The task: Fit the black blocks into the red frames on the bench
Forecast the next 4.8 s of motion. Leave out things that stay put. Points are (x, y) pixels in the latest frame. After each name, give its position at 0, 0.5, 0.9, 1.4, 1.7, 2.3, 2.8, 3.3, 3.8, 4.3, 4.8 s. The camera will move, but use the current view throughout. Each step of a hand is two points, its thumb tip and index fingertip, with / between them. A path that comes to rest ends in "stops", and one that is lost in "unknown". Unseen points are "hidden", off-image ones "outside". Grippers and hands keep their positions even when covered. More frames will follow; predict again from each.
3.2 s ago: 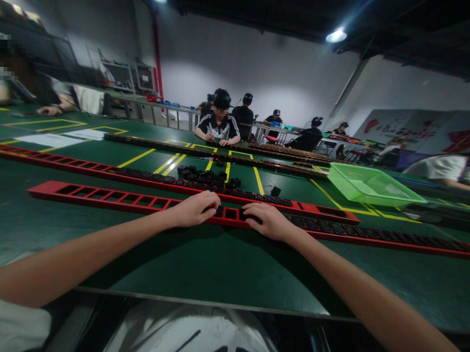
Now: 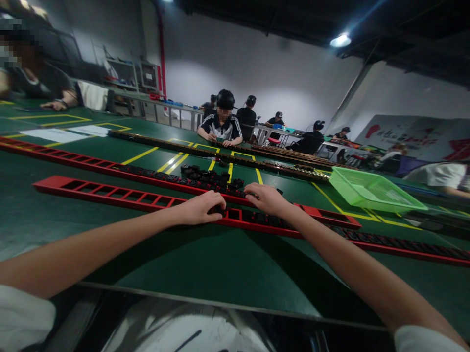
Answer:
black block: hidden (242, 183) (247, 197) (232, 211) stops
right hand: (247, 196)/(242, 193) (244, 186)/(236, 180) (251, 202)/(240, 189) (233, 222)/(228, 207) stops

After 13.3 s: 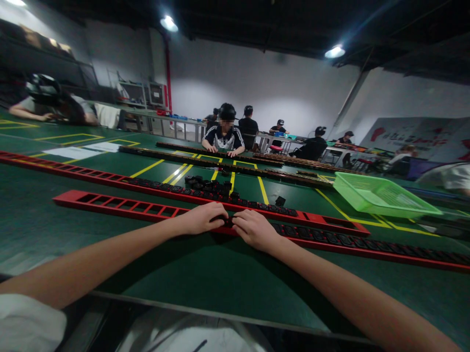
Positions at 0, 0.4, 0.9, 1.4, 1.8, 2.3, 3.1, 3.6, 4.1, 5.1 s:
black block: hidden hidden hidden hidden (215, 183) (213, 180) (211, 199) (208, 203) (210, 209) (211, 210)
left hand: (224, 222)/(229, 221) (225, 222)/(229, 221) (224, 222)/(228, 221) (206, 180)/(212, 176) (208, 185)/(219, 185) (211, 184)/(220, 179) (209, 204)/(217, 193) (211, 205)/(218, 201) (217, 211)/(215, 214) (218, 213)/(218, 213)

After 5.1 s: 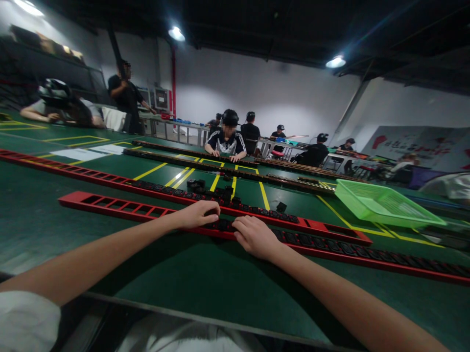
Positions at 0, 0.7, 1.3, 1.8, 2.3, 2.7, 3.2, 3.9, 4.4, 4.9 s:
left hand: (219, 217)/(218, 218) (219, 213)/(217, 219) (219, 212)/(217, 218) (219, 210)/(217, 218) (219, 209)/(218, 217) (218, 214)/(218, 219) (218, 215)/(218, 220) (219, 217)/(219, 220) (219, 216)/(219, 220) (205, 208)/(209, 210)

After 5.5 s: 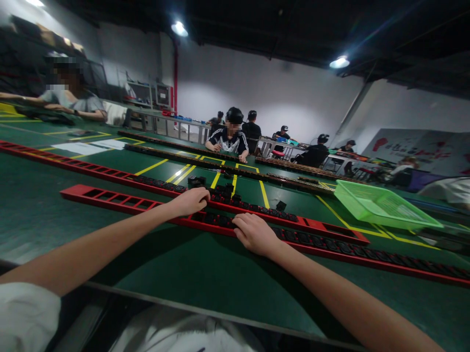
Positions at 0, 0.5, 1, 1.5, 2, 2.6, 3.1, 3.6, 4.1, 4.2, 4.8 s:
long red slotted frame: (248, 229) (248, 229) (248, 229) (248, 229) (246, 230) (266, 228) (290, 233) stops
left hand: (204, 201)/(207, 203) (211, 210)/(216, 208) (211, 204)/(206, 211) (211, 206)/(208, 211) (214, 206)/(205, 212) (211, 220)/(209, 215) (210, 226)/(211, 215) (214, 226)/(214, 214) (216, 217)/(214, 214) (215, 215)/(213, 212) (216, 218)/(215, 217)
right hand: (235, 231)/(231, 224) (235, 231)/(231, 224) (235, 231)/(231, 225) (235, 231)/(231, 225) (231, 238)/(229, 219) (249, 236)/(250, 224) (272, 243)/(267, 227) (238, 231)/(231, 222) (236, 231)/(229, 220) (236, 231)/(229, 220) (241, 212)/(237, 205)

